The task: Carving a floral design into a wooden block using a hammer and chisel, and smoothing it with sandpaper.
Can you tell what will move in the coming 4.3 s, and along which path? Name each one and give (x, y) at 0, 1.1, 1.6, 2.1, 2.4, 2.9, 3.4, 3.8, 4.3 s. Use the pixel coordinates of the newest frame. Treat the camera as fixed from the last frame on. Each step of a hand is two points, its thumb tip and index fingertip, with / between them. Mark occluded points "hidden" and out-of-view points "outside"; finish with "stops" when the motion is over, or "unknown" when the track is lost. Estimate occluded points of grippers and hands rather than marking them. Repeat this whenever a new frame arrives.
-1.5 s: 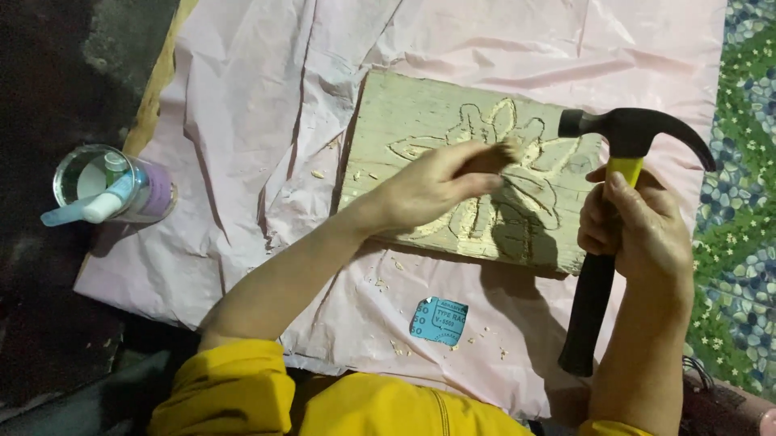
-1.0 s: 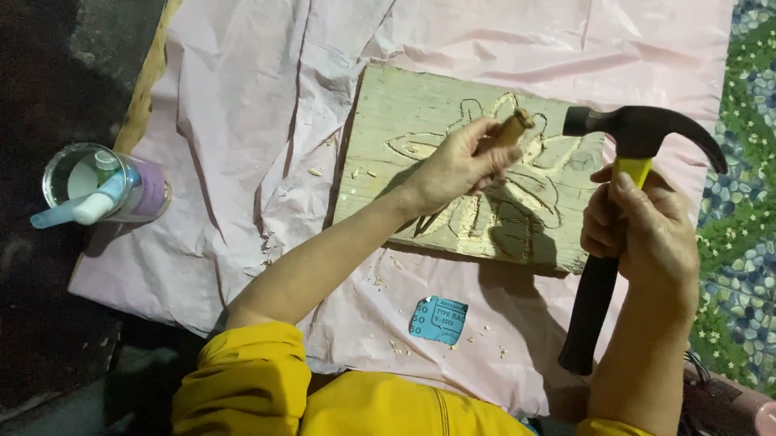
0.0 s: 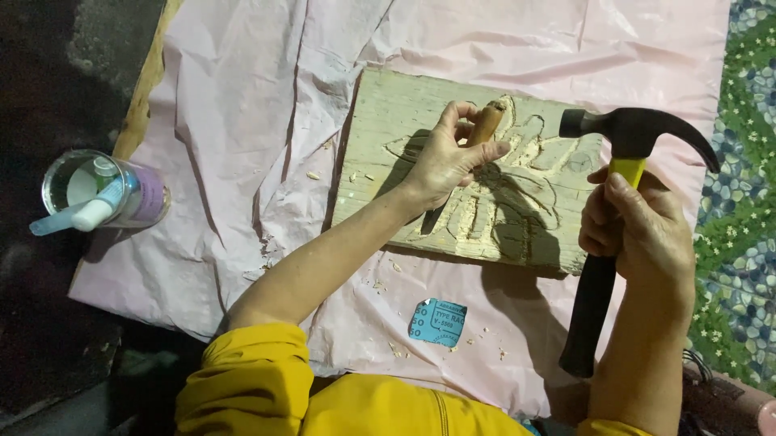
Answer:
claw hammer with black and yellow handle: (617, 207) (621, 206) (613, 206) (624, 203) (631, 197) (604, 202) (617, 202) (609, 197) (633, 192)
wooden-handled chisel: (467, 161) (468, 163) (473, 164) (478, 162) (485, 167) (486, 173) (475, 166) (482, 168) (482, 168)
left hand: (502, 143)/(482, 115) (496, 137)/(491, 139) (507, 144)/(500, 138) (511, 146)/(500, 142) (517, 153)/(507, 151) (521, 162)/(508, 157) (510, 149)/(497, 145) (518, 152)/(504, 150) (520, 152)/(504, 151)
right hand: (615, 177)/(600, 177) (617, 175)/(604, 176) (608, 180)/(595, 172) (618, 177)/(608, 170) (624, 171)/(616, 161) (596, 171)/(587, 166) (614, 170)/(606, 170) (603, 167)/(596, 165) (628, 166)/(617, 160)

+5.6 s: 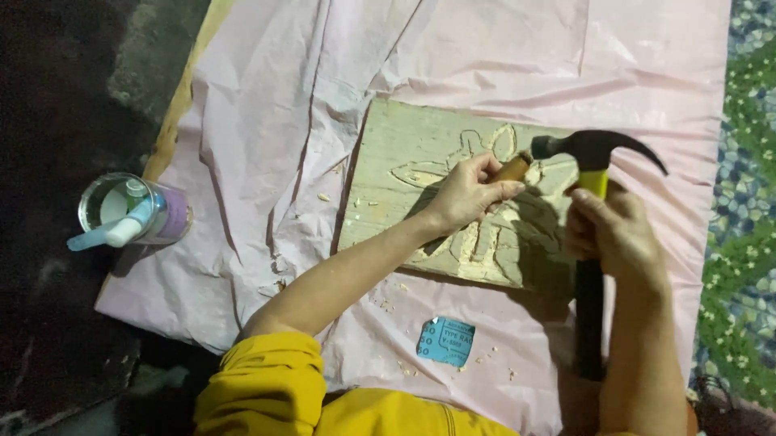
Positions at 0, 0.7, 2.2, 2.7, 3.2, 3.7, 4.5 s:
claw hammer with black and yellow handle: (592, 224) (582, 231) (602, 212) (621, 215) (622, 202) (595, 220) (612, 243)
wooden-handled chisel: (483, 199) (472, 203) (483, 198) (465, 184) (483, 192) (478, 197) (481, 214)
left hand: (519, 189)/(502, 185) (510, 195)/(492, 186) (519, 188)/(503, 182) (504, 167)/(486, 163) (521, 178)/(505, 170) (516, 182)/(498, 176) (526, 209)/(510, 199)
right hand: (581, 194)/(581, 202) (571, 202)/(570, 208) (589, 185)/(594, 183) (608, 191)/(606, 191) (610, 180)/(617, 184) (580, 193)/(580, 201) (600, 217)/(600, 215)

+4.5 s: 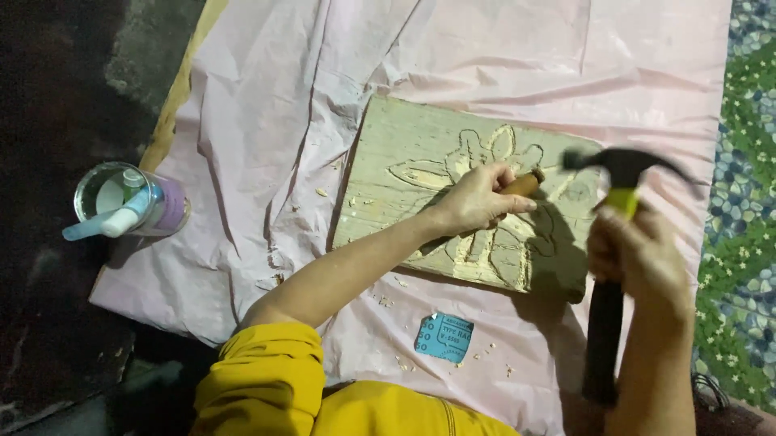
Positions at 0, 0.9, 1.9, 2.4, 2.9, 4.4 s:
claw hammer with black and yellow handle: (616, 241) (614, 250) (623, 259) (616, 264) (604, 266) (625, 263)
wooden-handled chisel: (485, 210) (489, 207) (490, 215) (489, 215) (484, 220) (470, 195)
left hand: (530, 205)/(514, 195) (534, 200)/(519, 192) (535, 216)/(514, 205) (532, 217)/(511, 204) (528, 223)/(506, 211) (505, 190)/(489, 184)
right hand: (604, 215)/(605, 213) (605, 225)/(599, 223) (615, 231)/(616, 233) (606, 238)/(606, 235) (592, 240)/(593, 240) (619, 236)/(618, 236)

